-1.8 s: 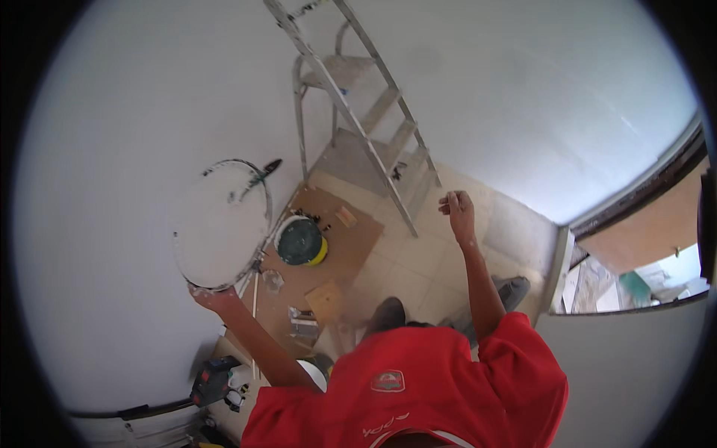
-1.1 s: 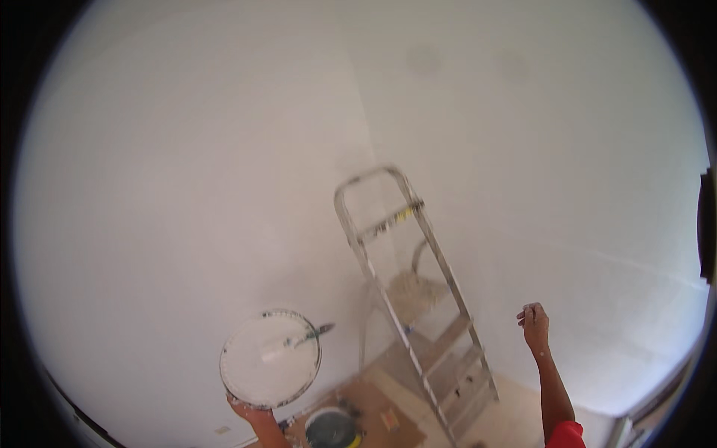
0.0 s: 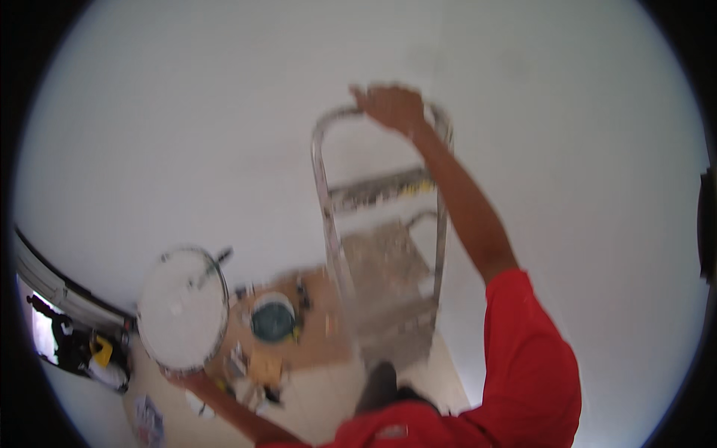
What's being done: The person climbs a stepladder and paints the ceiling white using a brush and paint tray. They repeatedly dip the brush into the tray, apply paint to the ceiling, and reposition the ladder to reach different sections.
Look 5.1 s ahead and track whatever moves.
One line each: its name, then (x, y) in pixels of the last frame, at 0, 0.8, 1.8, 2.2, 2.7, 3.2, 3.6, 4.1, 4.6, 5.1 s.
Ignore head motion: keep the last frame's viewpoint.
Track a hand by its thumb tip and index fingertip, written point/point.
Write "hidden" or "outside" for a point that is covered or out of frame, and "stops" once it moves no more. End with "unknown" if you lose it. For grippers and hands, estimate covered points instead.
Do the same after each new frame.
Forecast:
round paint-covered lid tray: (183, 308) (163, 282) (126, 208) (159, 88) (292, 20) outside outside (347, 11) outside outside
green-and-black-handled paintbrush: (210, 269) (183, 242) (173, 153) (234, 45) (378, 18) outside outside outside outside outside
left hand: (178, 340)/(163, 337) (164, 328)/(145, 326) (84, 295)/(89, 266) (78, 161)/(106, 137) (186, 23)/(217, 18) outside outside (243, 23)/(268, 22) outside outside
right hand: (354, 91)/(375, 101) (361, 97)/(383, 109) (360, 147)/(373, 154) (374, 152)/(382, 157) (433, 232)/(431, 230) outside outside outside outside outside

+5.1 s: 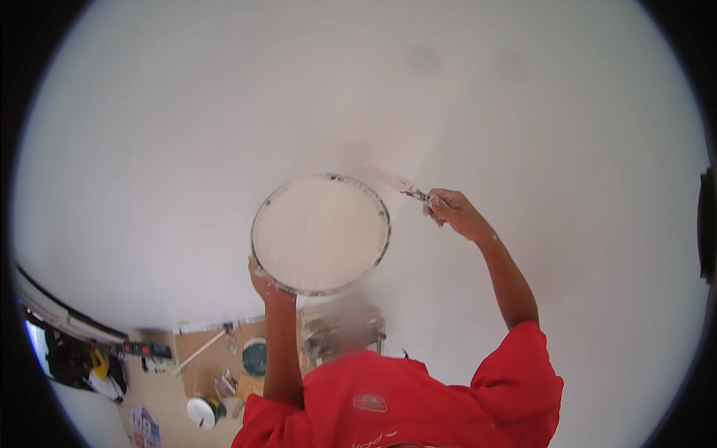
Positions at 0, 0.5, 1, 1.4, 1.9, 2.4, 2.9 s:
round paint-covered lid tray: (320, 233) (329, 233) (321, 225) (306, 293) (319, 223) stops
green-and-black-handled paintbrush: (412, 192) (410, 191) (397, 221) (411, 195) outside outside outside
left hand: (252, 255)/(267, 235) (257, 250)/(274, 228) (257, 240)/(273, 219) (248, 302)/(261, 285) (257, 243)/(270, 225) stops
right hand: (429, 196)/(429, 211) (434, 207)/(439, 202) (426, 230)/(429, 227) (427, 205)/(427, 208) outside outside outside

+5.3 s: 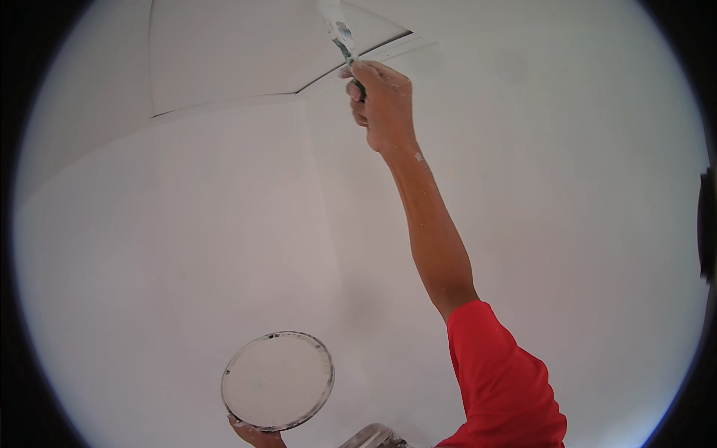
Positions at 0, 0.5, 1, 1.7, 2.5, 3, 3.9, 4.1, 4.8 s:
round paint-covered lid tray: hidden hidden hidden (275, 318) (275, 341) (269, 388) (298, 411) (272, 363) (275, 363)
green-and-black-handled paintbrush: (344, 45) (357, 89) (272, 70) (344, 88) (296, 146) (264, 312) (325, 261) (277, 264) (282, 335)
right hand: (364, 72)/(353, 82) (355, 96)/(350, 101) (275, 81)/(270, 85) (344, 108)/(339, 109) (303, 159)/(302, 166) (265, 314)/(266, 322) (321, 266)/(318, 268) (283, 272)/(282, 266) (290, 328)/(290, 326)

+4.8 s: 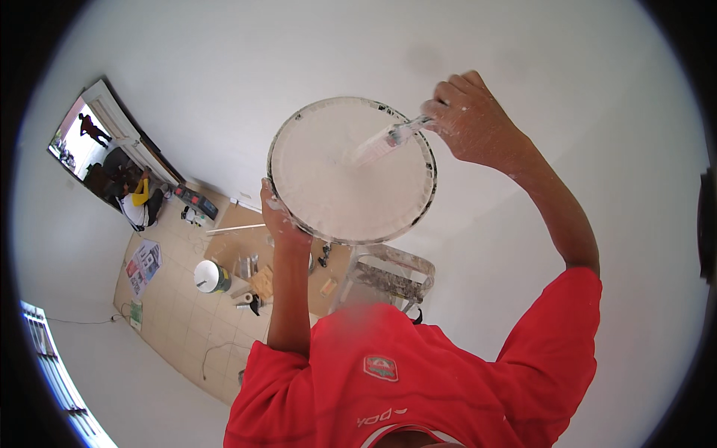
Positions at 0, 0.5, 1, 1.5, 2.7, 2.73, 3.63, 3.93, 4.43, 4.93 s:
round paint-covered lid tray: (352, 170) (371, 195) (376, 157) (307, 168) (344, 148) (349, 146) (330, 156) (387, 137) (368, 143) (316, 136)
green-and-black-handled paintbrush: (404, 130) (457, 155) hidden hidden hidden outside hidden outside hidden hidden
left hand: (265, 182)/(287, 164) (282, 199)/(305, 176) (274, 185)/(300, 154) (215, 219)/(235, 184) (267, 186)/(282, 158) (274, 183)/(288, 156) (240, 203)/(260, 170) (322, 169)/(332, 142) (297, 177)/(308, 151) (234, 175)/(252, 147)
right hand: (433, 125)/(436, 122) (471, 149)/(462, 148) unknown

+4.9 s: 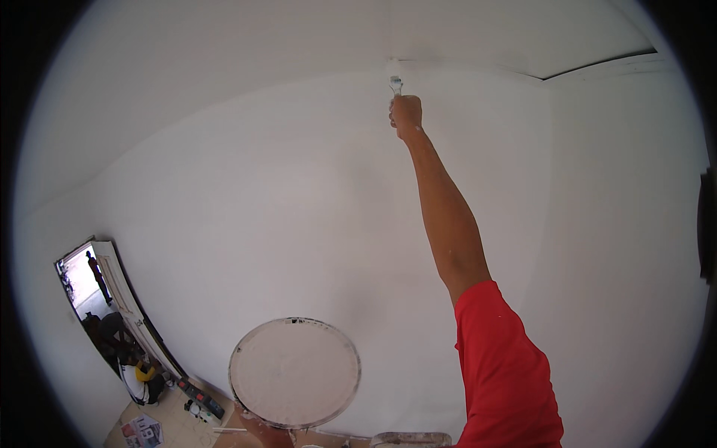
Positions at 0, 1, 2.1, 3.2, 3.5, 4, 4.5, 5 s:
round paint-covered lid tray: (295, 373) (311, 387) (319, 351) (278, 401) (304, 445) (381, 350) (378, 348) (378, 340)
green-and-black-handled paintbrush: (397, 85) (416, 108) (392, 145) (383, 59) (355, 265) (411, 297) (407, 313) (422, 307)
left hand: (237, 400)/(248, 379) (254, 418)/(264, 397) (271, 375)/(280, 359) (218, 431)/(229, 412) outside/(261, 439) (325, 354)/(336, 346) (322, 350)/(337, 342) (322, 346)/(337, 336)
right hand: (397, 96)/(393, 105) (417, 119)/(412, 130) (389, 160)/(382, 163) (376, 83)/(371, 98) (365, 275)/(370, 269) (426, 289)/(420, 287) (421, 306)/(420, 303) (437, 304)/(437, 302)

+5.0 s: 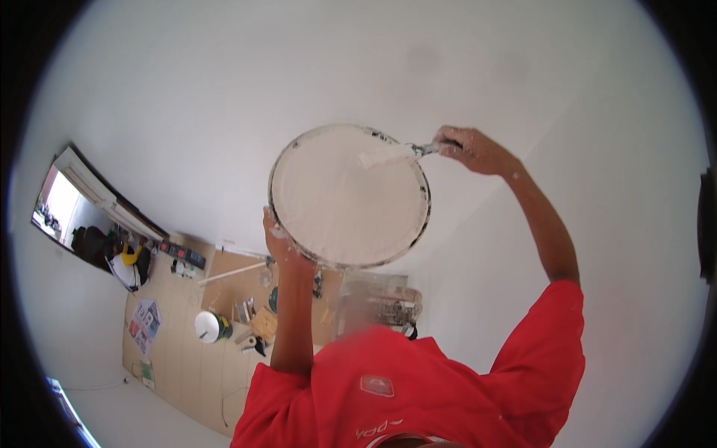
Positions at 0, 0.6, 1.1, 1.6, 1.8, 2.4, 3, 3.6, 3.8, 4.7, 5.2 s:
round paint-covered lid tray: (350, 196) (356, 141) (376, 190) (372, 184) (373, 190) (392, 179) (376, 183) (368, 171) (352, 159) (287, 177) (248, 170)
green-and-black-handled paintbrush: (417, 150) hidden hidden hidden hidden hidden (614, 8) hidden hidden hidden hidden
left hand: (267, 210)/(289, 190) (241, 174)/(274, 146) (292, 229)/(307, 197) (289, 222)/(303, 192) (294, 226)/(304, 200) (316, 214)/(318, 191) (300, 213)/(308, 192) (300, 211)/(289, 187) (272, 191)/(281, 172) (197, 223)/(216, 197) (167, 229)/(178, 204)

